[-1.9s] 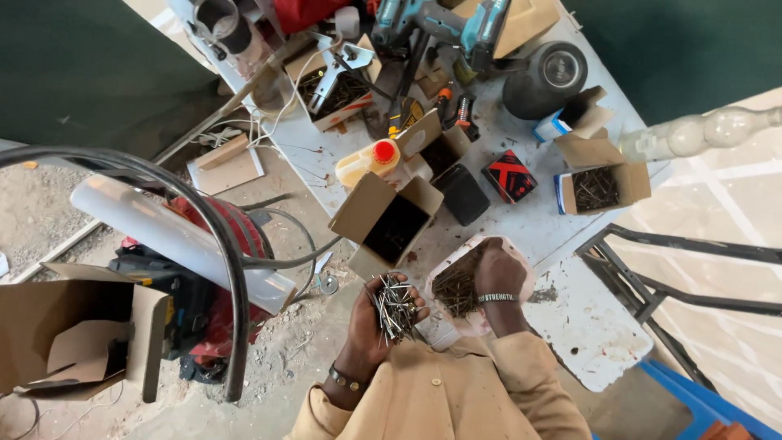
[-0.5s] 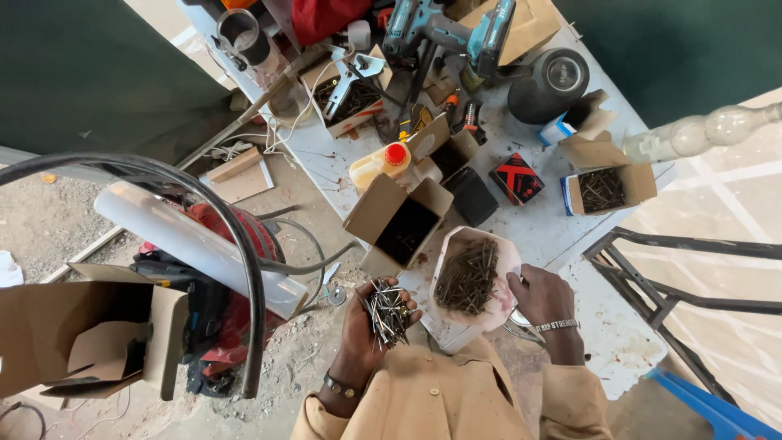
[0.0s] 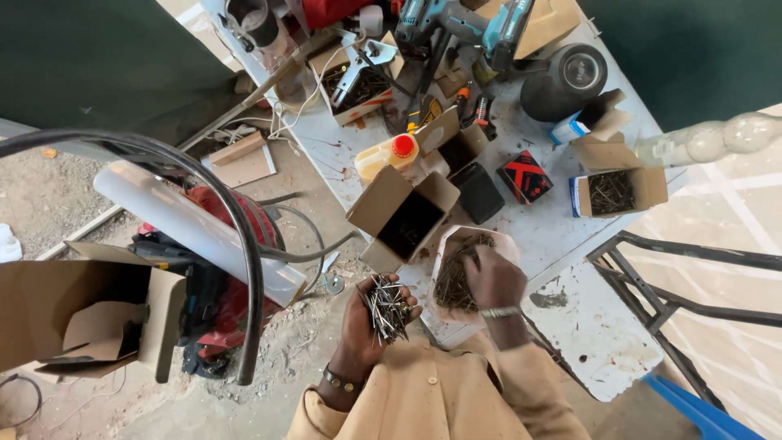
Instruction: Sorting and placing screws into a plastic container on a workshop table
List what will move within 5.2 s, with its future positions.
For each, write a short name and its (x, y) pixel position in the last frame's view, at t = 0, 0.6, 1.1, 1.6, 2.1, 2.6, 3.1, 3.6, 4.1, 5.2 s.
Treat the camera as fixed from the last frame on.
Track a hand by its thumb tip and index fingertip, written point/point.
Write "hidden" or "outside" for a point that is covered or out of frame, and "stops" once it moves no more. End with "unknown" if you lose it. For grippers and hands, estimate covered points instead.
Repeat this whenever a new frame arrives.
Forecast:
right hand: (464, 257)/(476, 252) (484, 259)/(476, 264) (473, 253)/(475, 246) (467, 250)/(453, 250) (519, 275)/(513, 279) (511, 270)/(515, 269) (465, 284)/(462, 279) (462, 285)/(463, 283) (477, 268)/(475, 268) (466, 264)/(471, 265)

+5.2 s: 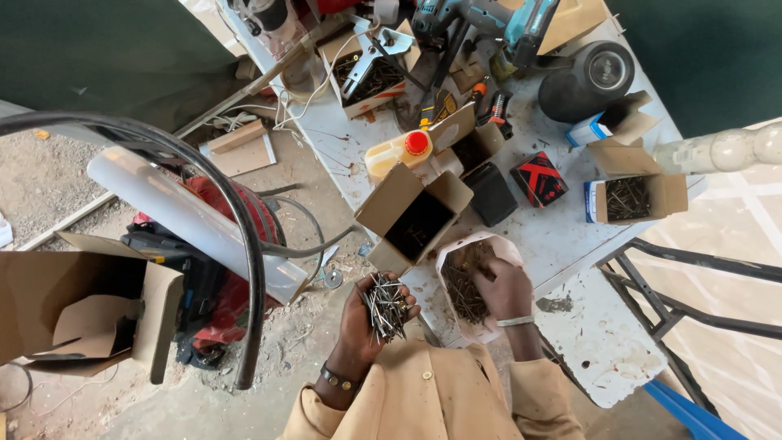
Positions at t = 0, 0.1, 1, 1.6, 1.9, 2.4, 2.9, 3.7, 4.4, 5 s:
right hand: (473, 266)/(478, 267) (477, 273)/(479, 270) (476, 275)/(479, 275) (488, 270)/(483, 268) (494, 268)/(478, 268) (480, 274)/(477, 267) (474, 275)/(473, 273) (457, 268)/(466, 271) (477, 270)/(474, 270) (467, 270)/(472, 272)

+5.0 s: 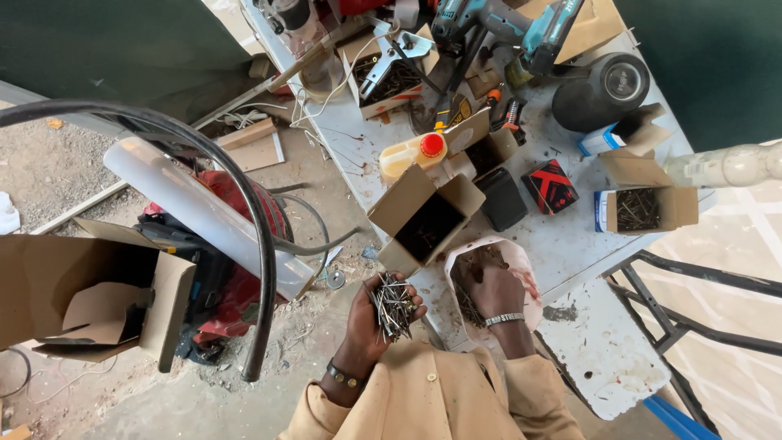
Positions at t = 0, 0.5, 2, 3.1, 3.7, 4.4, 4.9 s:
handful of long silver nails: (393, 307) (397, 307) (408, 308) (403, 304) (416, 308) (410, 305) (407, 307)
left hand: (381, 276)/(405, 277) (385, 275)/(409, 276) (399, 277)/(424, 280) (393, 273)/(417, 274) (406, 278)/(429, 282) (399, 273)/(420, 277) (397, 276)/(421, 277)
right hand: (475, 275)/(479, 277) (484, 286)/(483, 286) (487, 285)/(485, 284) (487, 286)/(493, 280) (496, 271)/(492, 263) (484, 280)/(487, 279) (526, 285)/(507, 291)

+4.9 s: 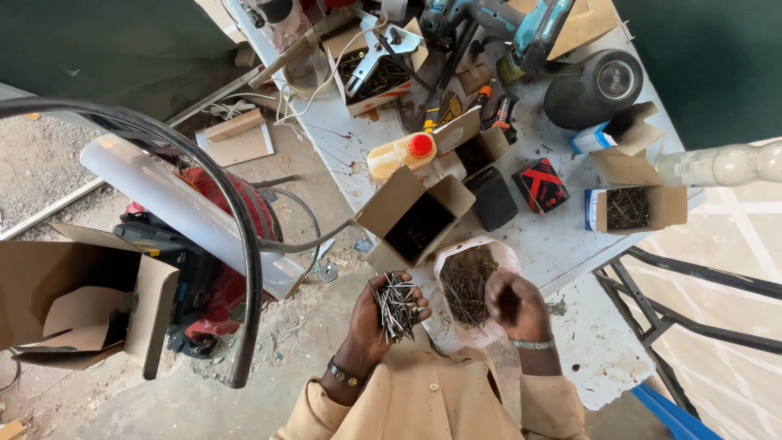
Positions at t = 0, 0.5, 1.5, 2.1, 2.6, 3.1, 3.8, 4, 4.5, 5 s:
handful of long silver nails: (397, 308) (393, 307) (395, 306) (391, 310) (385, 315) (389, 314) (387, 315) (388, 316) (389, 315) (378, 315)
small handful of short dark screws: hidden hidden (491, 284) (497, 249) (501, 180) (456, 207) (451, 218) (464, 234) hidden hidden
left hand: (386, 277)/(411, 278) (381, 276)/(407, 277) (384, 275)/(409, 277) (379, 279)/(403, 278) (373, 282)/(395, 285) (376, 283)/(399, 285) (374, 284)/(395, 286) (375, 284)/(396, 286) (378, 284)/(399, 286) (367, 285)/(387, 287)
right hand: (516, 286)/(496, 292) (475, 252)/(482, 257) (509, 272)/(484, 257) (534, 239)/(502, 215) (566, 168)/(508, 146) (516, 189)/(457, 179) (508, 200)/(453, 190) (487, 203)/(463, 208) (464, 223)/(425, 204) (552, 274)/(569, 267)

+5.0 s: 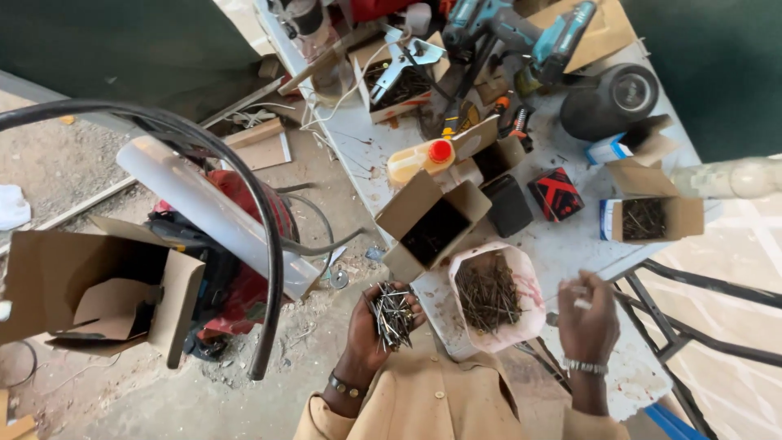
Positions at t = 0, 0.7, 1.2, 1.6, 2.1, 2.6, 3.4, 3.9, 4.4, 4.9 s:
handful of long silver nails: (391, 315) (394, 327) (414, 349) (448, 361) (454, 376) (437, 346) (407, 329) (423, 331) (423, 325) (418, 315)
left hand: (381, 286)/(401, 288) (384, 294)/(401, 298) (402, 317)/(420, 316) (431, 327)/(451, 330) (436, 344)/(456, 344) (426, 311)/(446, 315) (398, 297)/(418, 302) (414, 297)/(433, 304) (413, 291)/(434, 297) (408, 283)/(428, 288)
right hand: (565, 280)/(582, 273) (548, 275)/(549, 283) (537, 300)/(542, 286) (549, 271)/(553, 258) (532, 268)/(528, 243) (490, 282)/(492, 264) (544, 331)/(539, 328) (489, 283)/(493, 272) (486, 279)/(492, 281) (479, 319)/(473, 304)

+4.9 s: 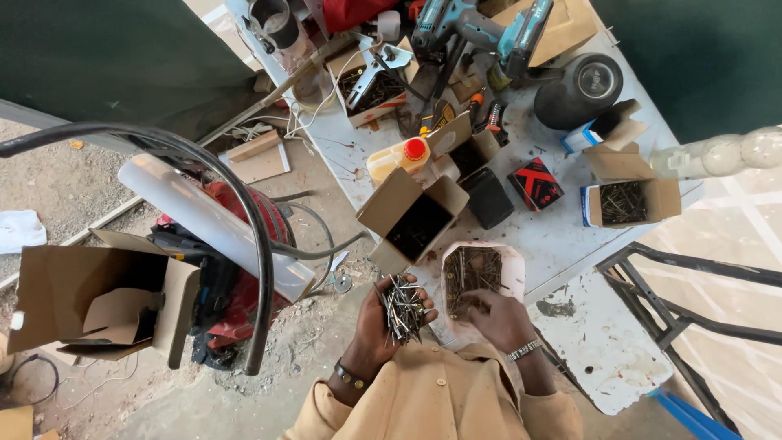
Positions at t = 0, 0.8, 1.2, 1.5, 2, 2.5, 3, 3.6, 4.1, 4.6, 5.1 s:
handful of long silver nails: (404, 309) (401, 307) (402, 306) (403, 306) (398, 305) (395, 303) (394, 301) (389, 303) (399, 309) (386, 304) (380, 297)
left hand: (394, 279)/(413, 282) (392, 277)/(411, 281) (392, 274)/(416, 277) (394, 274)/(418, 276) (392, 273)/(408, 278) (388, 270)/(406, 275) (387, 269)/(404, 274) (382, 271)/(400, 276) (392, 278)/(410, 281) (377, 273)/(396, 276) (373, 265)/(389, 270)
right hand: (468, 311)/(463, 297) (470, 277)/(470, 280) (531, 298)/(513, 293) (494, 290)/(511, 259) (492, 279)/(508, 256) (491, 268)/(495, 260) (477, 285)/(474, 282) (466, 349)/(456, 349) (497, 319)/(504, 293) (494, 297)/(492, 297) (512, 280)/(514, 275)

